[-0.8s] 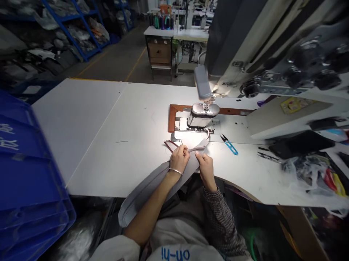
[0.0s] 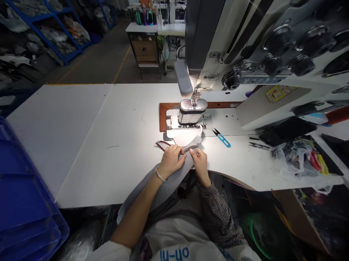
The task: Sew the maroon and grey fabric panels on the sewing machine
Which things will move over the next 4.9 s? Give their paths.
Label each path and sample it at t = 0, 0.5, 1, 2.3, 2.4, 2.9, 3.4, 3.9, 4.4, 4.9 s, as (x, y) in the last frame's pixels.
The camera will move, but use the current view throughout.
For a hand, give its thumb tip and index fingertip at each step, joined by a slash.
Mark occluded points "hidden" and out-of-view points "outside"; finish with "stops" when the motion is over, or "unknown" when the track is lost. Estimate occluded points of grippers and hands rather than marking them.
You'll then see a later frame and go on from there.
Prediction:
blue thread snips: (222, 138) (222, 138) (220, 138) (194, 149) (194, 148) (191, 147) (190, 146) (189, 144) (188, 143) (196, 138)
left hand: (185, 155)/(183, 155) (184, 154)/(179, 158) (183, 154)/(178, 155) (183, 153)/(182, 155) (182, 151)/(182, 153) (180, 149)/(180, 151) (179, 149)/(180, 151) (179, 149)/(179, 152) (179, 149)/(180, 152) (180, 151)/(181, 153)
right hand: (190, 149)/(191, 154) (187, 146)/(194, 155) (214, 138)/(216, 137) (194, 153)/(196, 149) (194, 152)/(196, 149) (189, 149)/(193, 148) (189, 149)/(192, 147) (189, 145)/(192, 143) (187, 144)/(190, 142) (189, 143)/(190, 138)

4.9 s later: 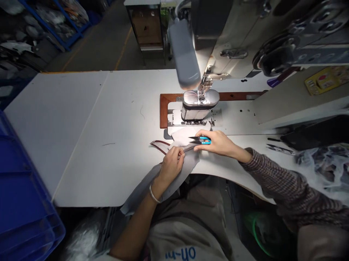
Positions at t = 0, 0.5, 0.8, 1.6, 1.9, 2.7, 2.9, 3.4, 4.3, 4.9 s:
blue thread snips: (201, 140) (198, 159) (201, 150) (196, 153) (195, 153) (196, 155) (196, 155) (194, 155) (203, 157) (192, 157)
left hand: (182, 153)/(183, 156) (186, 157)/(188, 157) (185, 164)/(190, 159) (181, 165)/(189, 159) (181, 165)/(189, 159) (183, 163)/(189, 159) (182, 163)/(189, 158) (183, 163)/(189, 159) (182, 157)/(184, 154) (179, 156)/(182, 150)
right hand: (193, 145)/(194, 138) (197, 156)/(190, 153) (195, 155)/(194, 148) (195, 158)/(200, 153) (194, 157)/(200, 155) (197, 156)/(200, 156) (196, 158)/(200, 156) (201, 152)/(200, 156) (197, 155)/(197, 159) (190, 154)/(185, 153)

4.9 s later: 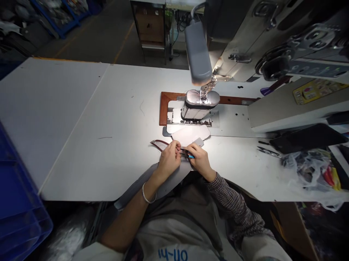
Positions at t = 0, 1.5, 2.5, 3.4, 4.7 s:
blue thread snips: (189, 155) (191, 146) (191, 150) (199, 168) (240, 148)
right hand: (188, 152)/(183, 151) (187, 146)/(187, 148) (189, 153)/(188, 147) (193, 180)/(189, 170) (190, 165)/(193, 167)

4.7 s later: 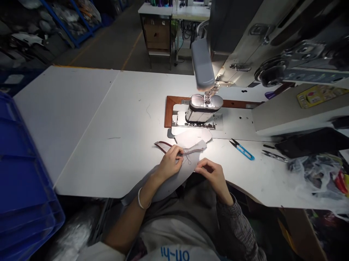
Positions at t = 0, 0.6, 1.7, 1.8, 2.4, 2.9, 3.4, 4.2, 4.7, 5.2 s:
left hand: (181, 158)/(184, 156) (180, 158)/(183, 155) (185, 153)/(187, 156) (185, 151)/(186, 155) (187, 150)/(187, 153) (189, 155)/(188, 153) (187, 156)/(189, 157) (187, 155)/(188, 155) (186, 154)/(186, 155) (183, 153)/(184, 155)
right hand: (194, 166)/(197, 168) (188, 162)/(189, 165) (190, 153)/(189, 155) (190, 151)/(189, 154) (191, 155)/(193, 158) (194, 161)/(194, 163) (197, 155)/(193, 154) (192, 155)/(188, 153) (191, 154)/(190, 156) (192, 151)/(188, 149)

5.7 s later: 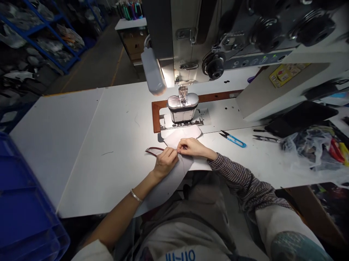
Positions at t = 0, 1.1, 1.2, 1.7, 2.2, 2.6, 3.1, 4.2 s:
right hand: (180, 151)/(178, 151) (179, 153)/(180, 158) (177, 157)/(180, 158) (184, 148)/(185, 151) (185, 151)/(184, 152) (184, 159)/(185, 161) (177, 150)/(175, 150) (180, 151)/(179, 151)

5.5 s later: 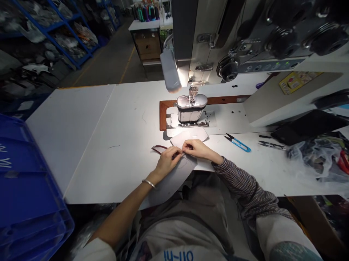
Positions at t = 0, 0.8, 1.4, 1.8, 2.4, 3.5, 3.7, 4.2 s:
left hand: (182, 154)/(182, 155) (181, 153)/(180, 149) (180, 152)/(177, 148) (181, 153)/(178, 150) (181, 156)/(179, 148) (178, 164)/(181, 167) (175, 160)/(178, 163) (192, 180)/(198, 181)
right hand: (185, 150)/(184, 151) (185, 151)/(184, 152) (185, 151)/(185, 152) (183, 151)/(184, 153) (183, 149)/(183, 151) (181, 149)/(181, 153) (181, 151)/(182, 155) (183, 161)/(187, 166)

